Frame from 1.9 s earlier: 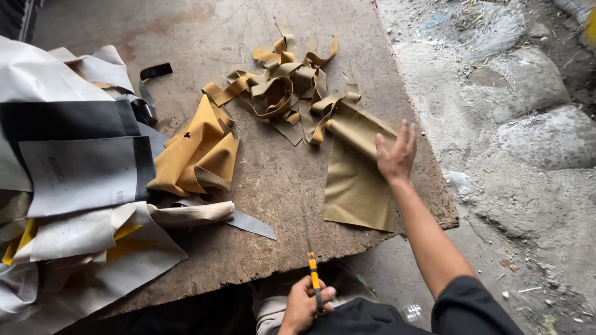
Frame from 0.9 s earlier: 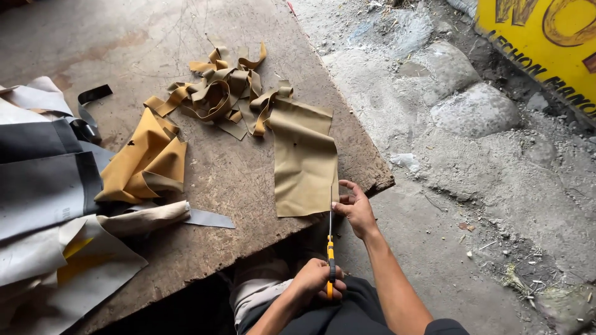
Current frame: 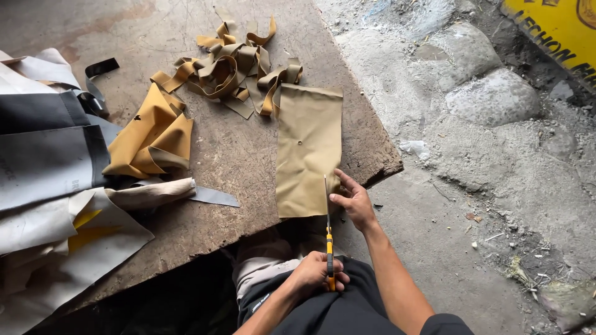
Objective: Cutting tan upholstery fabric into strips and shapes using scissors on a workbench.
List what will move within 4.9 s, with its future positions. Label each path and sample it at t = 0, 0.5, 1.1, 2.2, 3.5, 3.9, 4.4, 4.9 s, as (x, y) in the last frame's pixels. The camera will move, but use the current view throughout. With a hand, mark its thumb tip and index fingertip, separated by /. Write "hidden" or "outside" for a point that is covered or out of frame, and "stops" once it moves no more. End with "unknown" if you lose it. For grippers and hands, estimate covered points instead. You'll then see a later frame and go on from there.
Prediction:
yellow-handled scissors: (329, 242) (330, 240) (335, 238) (338, 239) (340, 240) (339, 237) (334, 230) (336, 238)
tan and ochre fabric panel: (308, 152) (312, 164) (318, 170) (322, 177) (324, 190) (321, 196) (318, 201) (321, 203)
left hand: (342, 266)/(341, 269) (340, 263)/(339, 266) (344, 265)/(342, 266) (345, 265)/(343, 269) (344, 269)/(344, 270) (345, 267)/(346, 259) (339, 259)/(339, 250) (344, 268)/(338, 259)
right hand: (330, 197)/(335, 170) (335, 217)/(339, 176) (340, 195)/(344, 168) (346, 196)/(349, 170) (353, 192)/(359, 168) (345, 210)/(356, 167) (338, 221)/(347, 174) (334, 191)/(343, 179)

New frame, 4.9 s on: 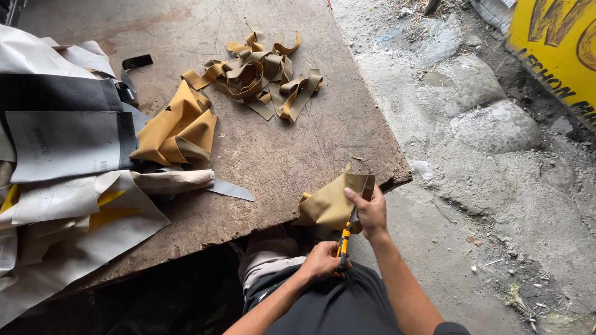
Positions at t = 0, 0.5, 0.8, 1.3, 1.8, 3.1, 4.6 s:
yellow-handled scissors: (345, 237) (341, 236) (335, 231) (314, 229) (300, 231) (311, 231) (316, 232)
tan and ochre fabric panel: (333, 201) (325, 202) (321, 200) (311, 80) (281, 118) (292, 159) (298, 177)
left hand: (351, 267)/(346, 258) (351, 257)/(347, 252) (343, 252)/(343, 254) (325, 255)/(322, 252) (311, 250)/(317, 254) (323, 254)/(323, 255) (328, 253)/(327, 255)
right hand: (348, 190)/(355, 181) (328, 204)/(331, 199) (324, 199)/(332, 199) (328, 62)/(338, 70) (293, 163)/(296, 161) (310, 204)/(310, 170) (317, 190)/(318, 167)

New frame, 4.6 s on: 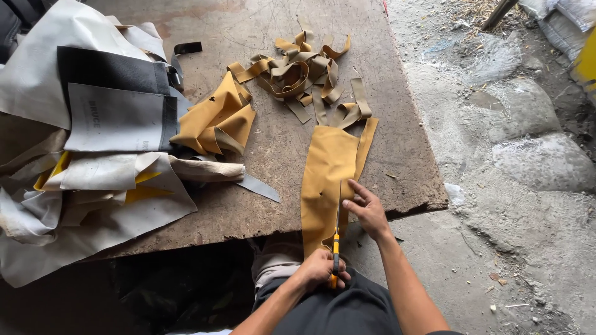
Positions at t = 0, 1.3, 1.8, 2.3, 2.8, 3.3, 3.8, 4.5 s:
yellow-handled scissors: (336, 244) (337, 243) (343, 246) (341, 244) (344, 246) (338, 245) (332, 245) (322, 243)
tan and ochre fabric panel: (327, 186) (327, 199) (333, 202) (332, 209) (332, 213) (325, 219) (347, 152) (324, 157)
left hand: (344, 268)/(343, 270) (345, 268)/(347, 270) (349, 273)/(349, 275) (347, 270)/(347, 271) (348, 275)/(347, 272) (340, 270)/(344, 270) (336, 276)/(334, 274) (330, 265)/(333, 267)
right hand: (344, 203)/(349, 179) (342, 219)/(353, 183) (351, 210)/(358, 179) (348, 223)/(361, 179) (345, 215)/(365, 187) (328, 229)/(336, 216) (363, 120)/(363, 111) (335, 180)/(337, 166)

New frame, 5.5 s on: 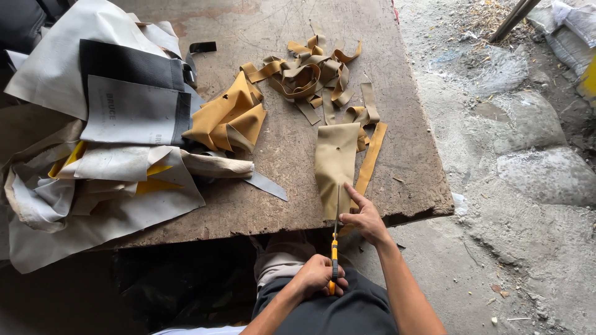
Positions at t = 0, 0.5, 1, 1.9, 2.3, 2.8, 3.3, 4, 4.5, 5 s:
tan and ochre fabric panel: (335, 167) (341, 174) (344, 183) (339, 188) (338, 189) (338, 198) (334, 204) stops
right hand: (339, 219)/(345, 184) (346, 204)/(351, 180) (350, 210)/(355, 181) (343, 223)/(350, 184) (347, 211)/(353, 180) (350, 207)/(356, 181) (350, 209)/(356, 180) (346, 218)/(351, 181) (347, 216)/(352, 185) (340, 210)/(358, 185)

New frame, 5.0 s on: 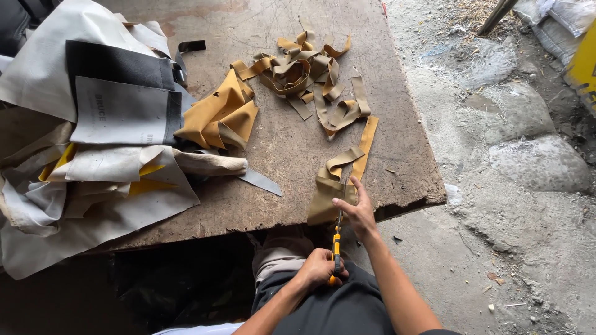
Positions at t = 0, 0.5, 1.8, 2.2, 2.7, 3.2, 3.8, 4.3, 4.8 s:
tan and ochre fabric panel: (327, 200) (327, 195) (340, 135) (337, 152) (337, 158) (338, 159) (334, 166) (331, 172) (332, 176)
left hand: (341, 269)/(343, 267) (339, 265)/(339, 263) (343, 262)/(344, 262) (341, 258)/(342, 260) (340, 259)/(342, 260) (343, 263)/(342, 265) (343, 258)/(342, 259) (339, 256)/(340, 258) (340, 264)/(339, 266)
right hand: (334, 201)/(351, 176) (331, 197)/(349, 177) (349, 158)/(338, 156) (339, 190)/(339, 169) (338, 206)/(339, 178) (338, 207)/(343, 175) (334, 207)/(338, 177) (332, 222)/(334, 183) (337, 199)/(341, 176)

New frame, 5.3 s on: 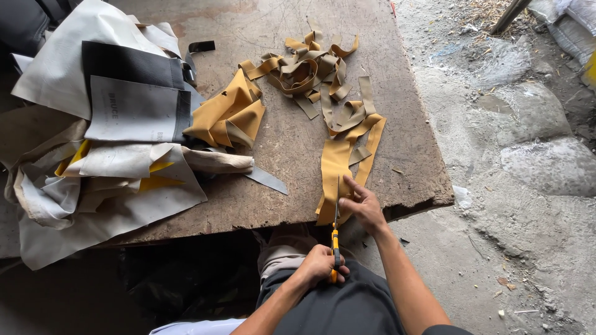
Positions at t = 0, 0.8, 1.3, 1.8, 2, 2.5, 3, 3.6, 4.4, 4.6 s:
yellow-handled scissors: (335, 236) (335, 236) (335, 237) (334, 236) (337, 237) (335, 235) (331, 232) (334, 237) (320, 242) (308, 242)
tan and ochre fabric panel: (334, 181) (333, 189) (332, 193) (334, 194) (334, 195) (334, 198) (332, 201) (338, 203) (361, 155) (365, 118)
left hand: (343, 262)/(342, 264) (345, 261)/(344, 263) (342, 264)/(343, 266) (341, 262)/(342, 262) (345, 264)/(345, 264) (343, 262)/(343, 261) (339, 260)/(338, 256) (341, 263)/(339, 258) (327, 266)/(325, 267) (319, 265)/(318, 266)
right hand: (339, 203)/(345, 176) (338, 206)/(342, 177) (340, 201)/(344, 177) (337, 212)/(341, 177) (343, 200)/(347, 172) (342, 211)/(344, 178) (337, 220)/(346, 176) (329, 216)/(352, 185) (379, 110)/(403, 80) (370, 79)/(417, 30)

